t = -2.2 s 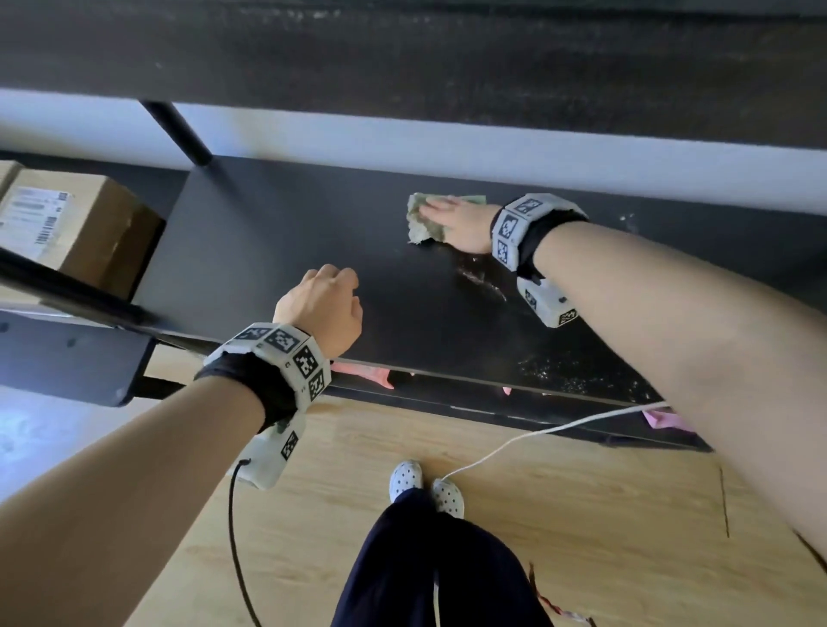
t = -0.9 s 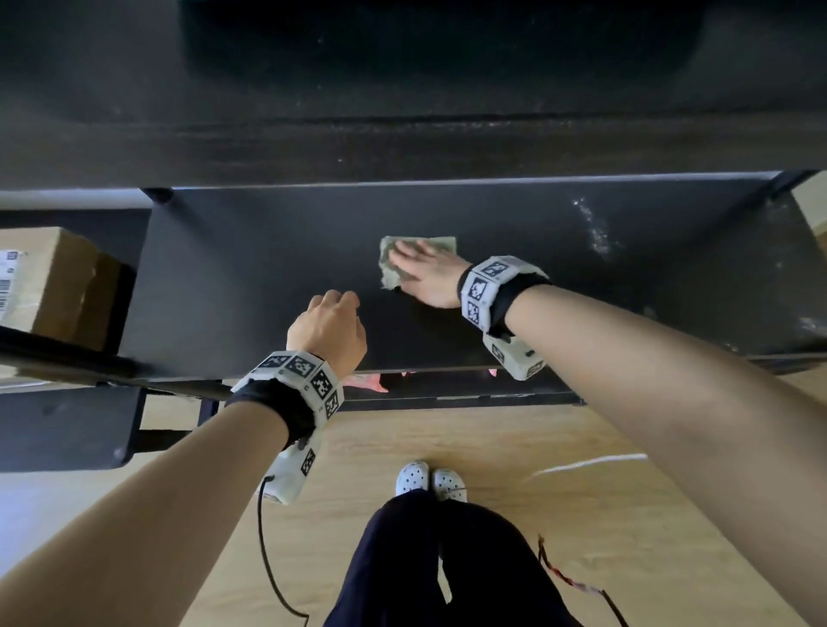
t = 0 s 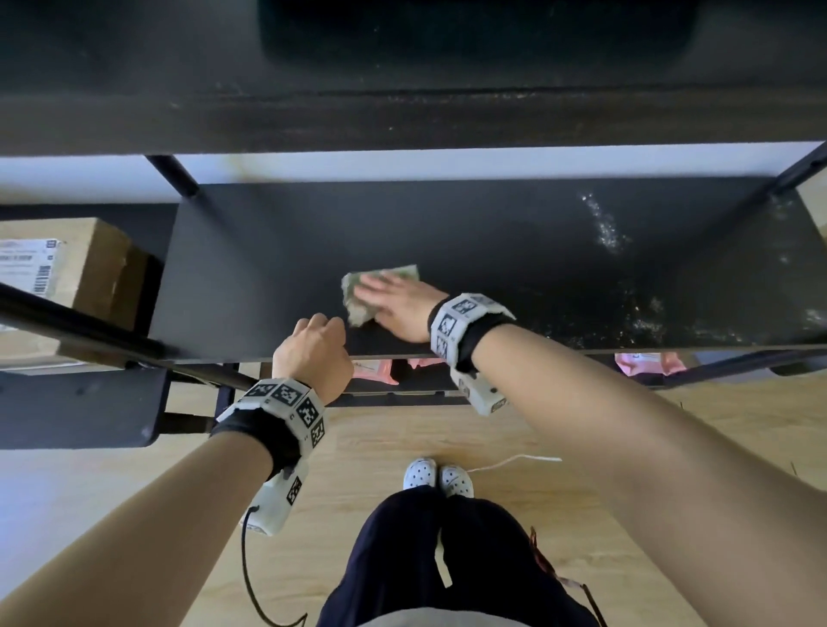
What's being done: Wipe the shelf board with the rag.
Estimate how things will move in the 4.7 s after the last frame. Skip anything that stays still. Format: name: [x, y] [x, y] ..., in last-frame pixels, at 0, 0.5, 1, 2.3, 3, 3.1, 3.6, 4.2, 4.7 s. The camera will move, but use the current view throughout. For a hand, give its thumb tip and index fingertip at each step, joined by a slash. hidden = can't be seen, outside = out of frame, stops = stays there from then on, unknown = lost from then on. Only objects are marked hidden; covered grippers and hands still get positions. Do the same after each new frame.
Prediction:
grey-green rag: [377, 292] [348, 307] [392, 328] [423, 339] [474, 333] [438, 336] [539, 338] [650, 331] [747, 284]
left hand: [334, 343]/[342, 336] [299, 361]/[301, 358] [322, 343]/[326, 336] [331, 346]/[332, 334] [372, 363]/[361, 372] [374, 362]/[365, 370] [483, 355]/[472, 356] [605, 371]/[592, 369] [600, 318]/[584, 315]
right hand: [380, 313]/[357, 284] [353, 332]/[326, 303] [387, 356]/[370, 322] [404, 368]/[399, 326] [449, 353]/[450, 316] [424, 358]/[417, 322] [522, 363]/[515, 322] [634, 362]/[621, 320] [721, 296]/[716, 268]

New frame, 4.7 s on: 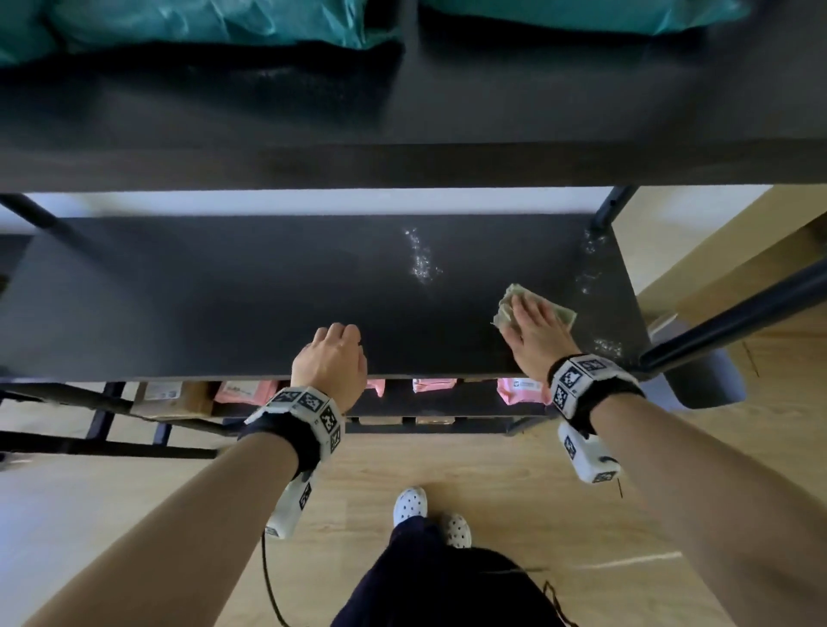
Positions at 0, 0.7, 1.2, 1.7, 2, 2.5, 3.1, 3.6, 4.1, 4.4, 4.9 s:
grey-green rag: [532, 313] [505, 270] [457, 254] [389, 247] [441, 230] [434, 222] [407, 218] [361, 240] [392, 271] [339, 316] [338, 348]
left hand: [361, 343]/[357, 340] [347, 322]/[343, 318] [345, 325]/[343, 322] [325, 310]/[323, 308] [308, 305]/[309, 299] [305, 298]/[305, 294] [312, 288]/[309, 290] [316, 300]/[313, 295] [301, 337]/[296, 330] [289, 360]/[288, 351] [294, 350]/[296, 343]
right hand: [504, 324]/[514, 298] [480, 278]/[489, 256] [438, 267]/[437, 244] [378, 263]/[367, 240] [420, 247]/[425, 222] [413, 235]/[420, 212] [386, 236]/[387, 209] [342, 263]/[337, 237] [371, 300]/[366, 264] [333, 344]/[320, 318] [327, 384]/[316, 346]

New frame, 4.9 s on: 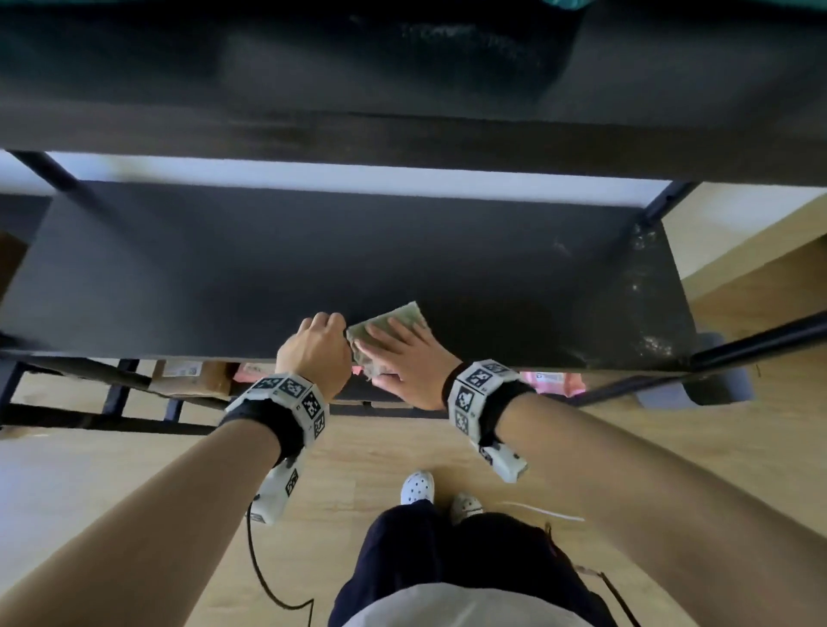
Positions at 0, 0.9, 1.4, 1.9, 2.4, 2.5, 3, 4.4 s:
grey-green rag: [386, 335] [635, 351] [654, 330] [643, 296] [595, 274] [624, 273] [562, 252] [450, 260]
left hand: [343, 336]/[341, 328] [484, 330]/[481, 319] [532, 336]/[526, 325] [544, 320]/[537, 310] [499, 299]/[489, 293] [492, 304]/[484, 294] [460, 312]/[454, 300] [415, 302]/[411, 288]
right hand: [376, 372]/[362, 333] [604, 363]/[614, 327] [623, 342]/[631, 308] [618, 306]/[619, 277] [572, 286]/[572, 254] [597, 286]/[606, 255] [540, 267]/[541, 237] [440, 293]/[423, 261]

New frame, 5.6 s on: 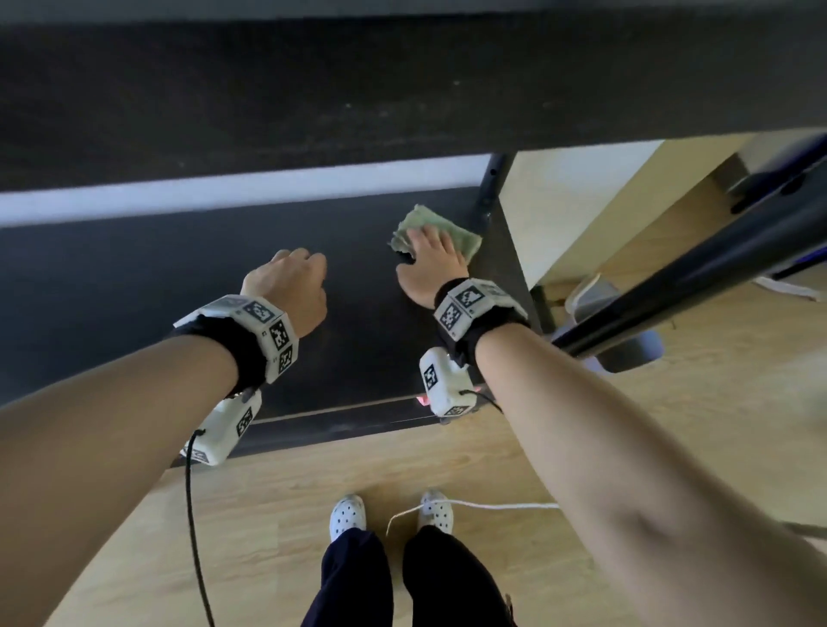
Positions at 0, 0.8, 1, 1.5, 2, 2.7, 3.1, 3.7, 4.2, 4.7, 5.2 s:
grey-green rag: [435, 235] [481, 217] [492, 216] [476, 220] [461, 255] [488, 214] [496, 230] [491, 254] [483, 277] [487, 219] [520, 315]
left hand: [314, 283]/[319, 275] [338, 273]/[351, 266] [334, 277]/[347, 270] [338, 278]/[352, 272] [453, 285]/[470, 259] [473, 228]/[491, 203] [466, 240]/[503, 221] [472, 258]/[495, 248] [476, 292]/[498, 274] [485, 249]/[503, 220] [510, 328]/[540, 319]
right hand: [409, 264]/[415, 227] [438, 229]/[466, 205] [450, 229]/[479, 202] [442, 242]/[461, 207] [444, 300]/[466, 261] [444, 323]/[458, 268] [455, 330]/[475, 284] [471, 322]/[497, 280] [477, 345]/[480, 335] [484, 356]/[489, 350] [483, 403]/[487, 391]

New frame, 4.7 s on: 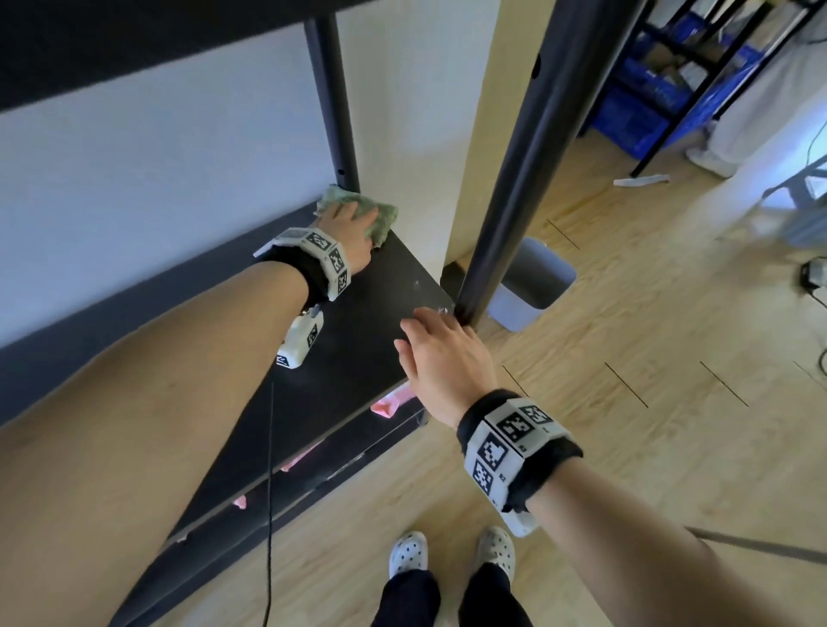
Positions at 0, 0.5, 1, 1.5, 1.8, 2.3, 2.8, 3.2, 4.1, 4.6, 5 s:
grey-green rag: [357, 215] [422, 289] [429, 290] [409, 333] [406, 333] [390, 293] [427, 279] [432, 283] [357, 237] [356, 213] [273, 285]
left hand: [367, 243]/[373, 209] [418, 305]/[443, 285] [422, 325]/[451, 304] [385, 346]/[415, 327] [375, 355]/[414, 334] [343, 317]/[392, 285] [396, 298]/[448, 284] [404, 312]/[451, 291] [256, 286]/[280, 276] [211, 349]/[234, 333] [156, 417]/[191, 398]
right hand: [401, 341]/[407, 334] [419, 386]/[420, 373] [452, 395]/[451, 363] [412, 392]/[421, 320] [415, 385]/[422, 320] [387, 330]/[404, 281] [409, 381]/[416, 343] [419, 395]/[426, 360] [332, 267]/[359, 231] [332, 256]/[336, 229] [251, 314]/[270, 286]

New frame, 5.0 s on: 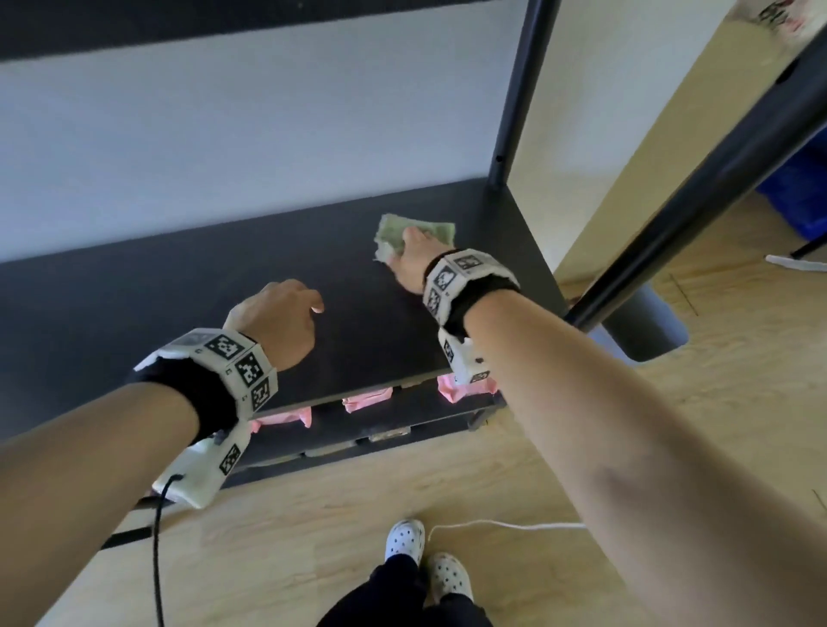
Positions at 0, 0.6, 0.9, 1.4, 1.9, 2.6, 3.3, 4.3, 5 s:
grey-green rag: [412, 239] [445, 295] [472, 329] [510, 326] [324, 369] [253, 376] [181, 399] outside outside
left hand: [301, 309]/[324, 307] [302, 362]/[324, 354] [327, 403]/[346, 387] [350, 454]/[368, 438] [240, 499]/[263, 480] [47, 551]/[82, 527] outside outside outside
right hand: [389, 257]/[407, 241] [452, 324]/[432, 294] [502, 360]/[472, 319] [525, 366]/[501, 317] [355, 394]/[312, 361] [290, 419]/[232, 379] [246, 425]/[150, 396] outside outside

